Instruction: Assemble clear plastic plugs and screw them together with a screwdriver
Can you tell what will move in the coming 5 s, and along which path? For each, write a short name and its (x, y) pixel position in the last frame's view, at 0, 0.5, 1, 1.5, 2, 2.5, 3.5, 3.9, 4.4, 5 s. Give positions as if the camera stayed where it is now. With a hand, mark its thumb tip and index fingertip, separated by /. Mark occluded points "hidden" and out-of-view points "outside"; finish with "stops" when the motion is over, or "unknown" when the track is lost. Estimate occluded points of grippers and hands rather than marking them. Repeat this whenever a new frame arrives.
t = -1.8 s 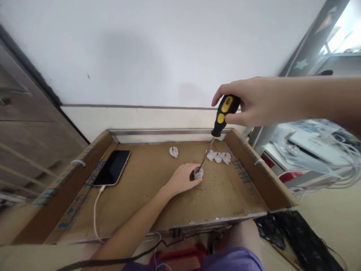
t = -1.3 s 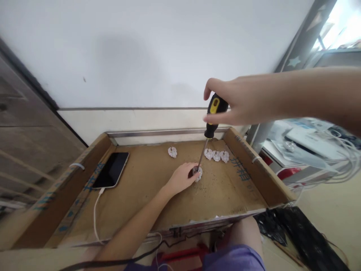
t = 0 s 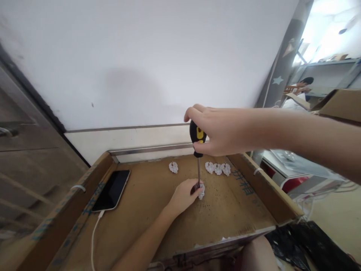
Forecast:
black and yellow screwdriver: (198, 151) (202, 149) (202, 150) (208, 150) (207, 150) (204, 150) (204, 152) (204, 153) (262, 124) (257, 163)
clear plastic plug: (200, 190) (201, 190) (200, 189) (200, 190) (200, 189) (200, 188) (200, 189) (200, 189) (193, 182) (194, 179)
left hand: (201, 188)/(203, 185) (202, 189)/(203, 184) (204, 193)/(204, 183) (204, 193)/(204, 185) (204, 192)/(204, 183) (204, 194)/(204, 183) (205, 195)/(203, 183) (206, 196)/(203, 183) (197, 185)/(195, 175) (197, 182)/(196, 173)
right hand: (190, 144)/(188, 128) (193, 137)/(197, 124) (197, 140)/(196, 127) (204, 143)/(202, 125) (200, 141)/(203, 126) (201, 148)/(194, 126) unknown

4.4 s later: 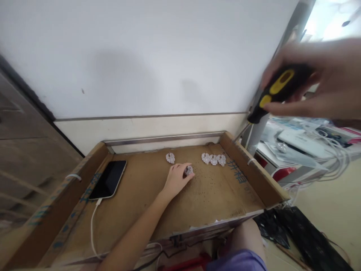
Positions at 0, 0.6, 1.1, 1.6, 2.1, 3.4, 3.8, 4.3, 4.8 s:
black and yellow screwdriver: (258, 112) (250, 151) (247, 149) (239, 148) (225, 150) (235, 178) (209, 155) (208, 154) (211, 146)
clear plastic plug: (188, 171) (189, 168) (181, 156) stops
clear plastic plug: (205, 158) (205, 158) (205, 158) (205, 158) (194, 178) (195, 183) stops
left hand: (192, 174)/(191, 165) (192, 171)/(191, 163) (184, 157)/(185, 152) (200, 156)/(199, 145) (199, 184)/(199, 171) (201, 188)/(199, 177) stops
right hand: (260, 108)/(261, 94) (257, 144)/(253, 141) (246, 149)/(259, 140) (233, 147)/(233, 136) (210, 141)/(221, 152) (236, 152)/(233, 160) (215, 138)/(211, 121) (206, 118)/(211, 122) (216, 106)/(212, 117)

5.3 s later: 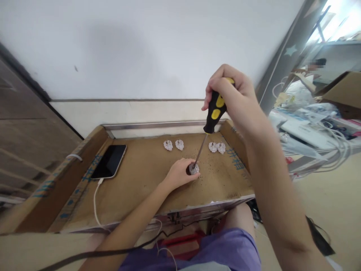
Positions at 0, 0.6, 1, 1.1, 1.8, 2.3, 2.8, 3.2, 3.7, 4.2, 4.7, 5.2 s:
left hand: (199, 174)/(198, 165) (183, 158)/(180, 148) (127, 154)/(113, 144) (127, 155)/(113, 144) (192, 165)/(195, 158) (197, 169)/(197, 165) (198, 171)/(196, 164) (197, 169)/(197, 165) (192, 168)/(192, 159) (121, 165)/(106, 158) (121, 164)/(106, 157) (125, 163)/(112, 156)
right hand: (212, 78)/(220, 91) (212, 70)/(214, 94) (218, 60)/(214, 97) (221, 59)/(220, 96) (200, 69)/(216, 85) (214, 73)/(213, 87) (213, 67)/(215, 85) (207, 73)/(211, 91) (207, 65)/(212, 91) (211, 68)/(206, 91) (218, 69)/(213, 87) (214, 61)/(214, 89)

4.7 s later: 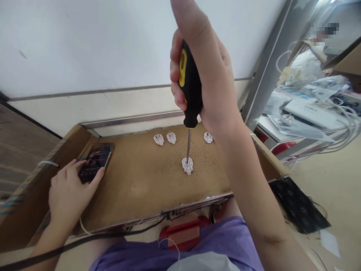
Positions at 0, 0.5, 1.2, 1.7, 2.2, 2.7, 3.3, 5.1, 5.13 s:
black and yellow screwdriver: (191, 115) (187, 114) (178, 120) (199, 113) (184, 109) (198, 112) (203, 113) (197, 112) (199, 113)
clear plastic plug: (187, 165) (187, 165) (187, 165) (187, 165) (181, 165) (179, 166) (184, 166) stops
left hand: (102, 168)/(86, 161) (109, 165)/(94, 158) (104, 163)/(95, 162) (167, 161)/(165, 150) (190, 164)/(188, 163) (187, 165)/(187, 155) (120, 162)/(119, 162) (193, 168)/(192, 160) (194, 169)/(193, 160)
right hand: (181, 11)/(180, 51) outside/(184, 57) (147, 16)/(157, 62) (210, 1)/(212, 48) (153, 13)/(199, 73) (203, 106)/(174, 79) (191, 82)/(187, 84) (205, 104)/(182, 84) (205, 104)/(182, 84)

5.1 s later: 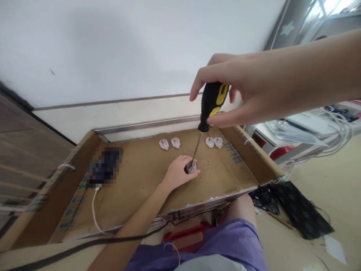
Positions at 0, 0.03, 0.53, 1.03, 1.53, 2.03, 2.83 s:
right hand: (211, 116)/(193, 102) (211, 116)/(193, 102) (207, 114)/(188, 105) (208, 115)/(186, 104) (210, 116)/(187, 108) (204, 120)/(190, 106) (199, 120)/(188, 104)

